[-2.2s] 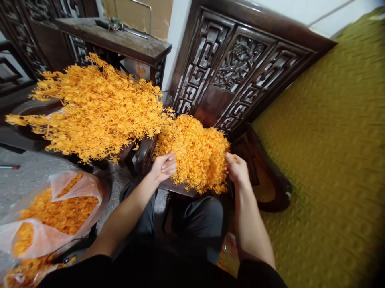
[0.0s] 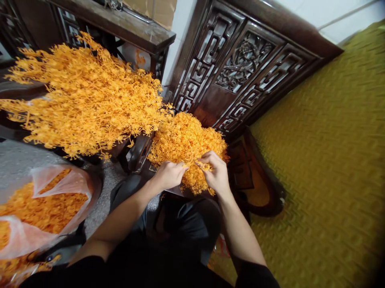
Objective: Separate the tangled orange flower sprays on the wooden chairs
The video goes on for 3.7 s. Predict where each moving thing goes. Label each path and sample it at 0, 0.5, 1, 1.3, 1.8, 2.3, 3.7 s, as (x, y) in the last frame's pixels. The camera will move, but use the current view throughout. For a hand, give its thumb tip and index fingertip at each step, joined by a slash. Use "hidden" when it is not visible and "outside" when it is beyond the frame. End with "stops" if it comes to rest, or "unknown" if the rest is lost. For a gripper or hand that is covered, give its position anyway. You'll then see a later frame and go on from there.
orange flower spray, nearly stripped: (194, 165) (183, 160) (175, 159) (184, 158) (186, 168) (194, 173) (201, 225)
left hand: (187, 170)/(184, 173) (176, 163)/(172, 167) (175, 159)/(170, 165) (176, 159)/(171, 166) (182, 167)/(178, 170) (187, 175)/(186, 170) (179, 238)/(180, 223)
right hand: (196, 163)/(194, 163) (241, 149)/(240, 144) unknown

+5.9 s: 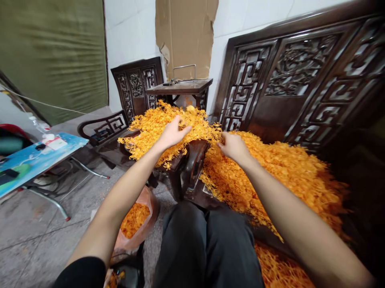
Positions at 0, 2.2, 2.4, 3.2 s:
branched orange flower spray: hidden outside (315, 242) (304, 225)
left hand: (191, 126)/(186, 122) (340, 233)/(345, 232) (303, 211)/(307, 215) (249, 205)/(256, 212)
right hand: (218, 141)/(218, 134) outside unknown

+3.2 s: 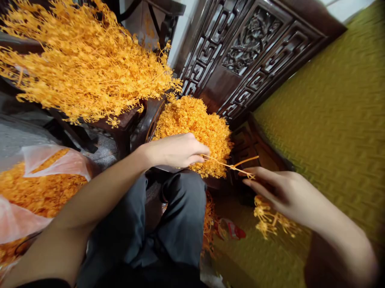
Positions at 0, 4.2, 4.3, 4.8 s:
branched orange flower spray: (232, 168) (220, 179) (230, 185) (223, 162)
left hand: (202, 160)/(205, 165) (225, 178)/(230, 158) (226, 193)/(234, 168) (228, 158)/(214, 166)
right hand: (246, 184)/(238, 175) (203, 161)/(198, 161) (209, 173)/(200, 165) (219, 154)/(224, 157)

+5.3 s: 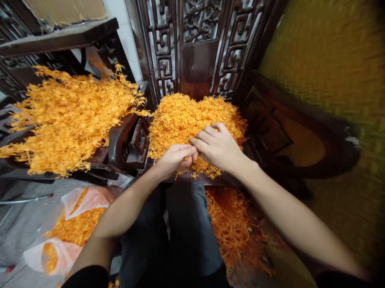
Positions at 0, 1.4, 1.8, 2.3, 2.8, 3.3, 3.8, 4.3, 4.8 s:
branched orange flower spray: (202, 163) (170, 151) (163, 150) (159, 148) (163, 150) (171, 152) (167, 154) (168, 155) (164, 161)
left hand: (198, 148)/(195, 161) (164, 152)/(168, 163) (156, 154)/(162, 166) (156, 160)/(157, 172) (159, 162)/(162, 173) (162, 165)/(164, 174) (155, 162)/(159, 172) (156, 165)/(159, 175) (152, 162)/(155, 175)
right hand: (194, 145)/(192, 144) (178, 149)/(176, 127) (216, 93)/(211, 98) (167, 120)/(174, 131) (162, 127)/(174, 135) (159, 134)/(161, 135) (177, 132)/(177, 136) (180, 130)/(177, 129) (192, 122)/(200, 127)

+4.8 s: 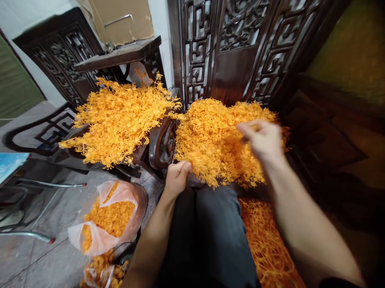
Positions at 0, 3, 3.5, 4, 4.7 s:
branched orange flower spray: (202, 162) (194, 162) (187, 155) (179, 152) (189, 157)
right hand: (236, 125)/(241, 131) (208, 162)/(207, 163) (264, 147)/(254, 149) unknown

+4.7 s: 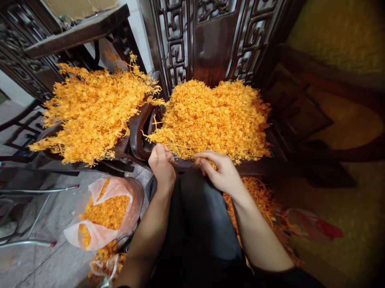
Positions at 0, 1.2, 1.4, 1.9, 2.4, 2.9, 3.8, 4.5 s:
branched orange flower spray: (171, 144) (178, 146) (180, 140) (183, 138) (184, 143) (183, 148) (184, 147) (188, 154)
left hand: (158, 142)/(165, 153) (178, 150)/(177, 161) (178, 145)/(181, 157) unknown
right hand: (199, 160)/(193, 160) (218, 106)/(219, 92) (187, 148)/(183, 122) (192, 109)/(194, 118) (206, 103)/(208, 94) (188, 132)/(190, 138) (213, 97)/(217, 103) (185, 143)/(189, 141)

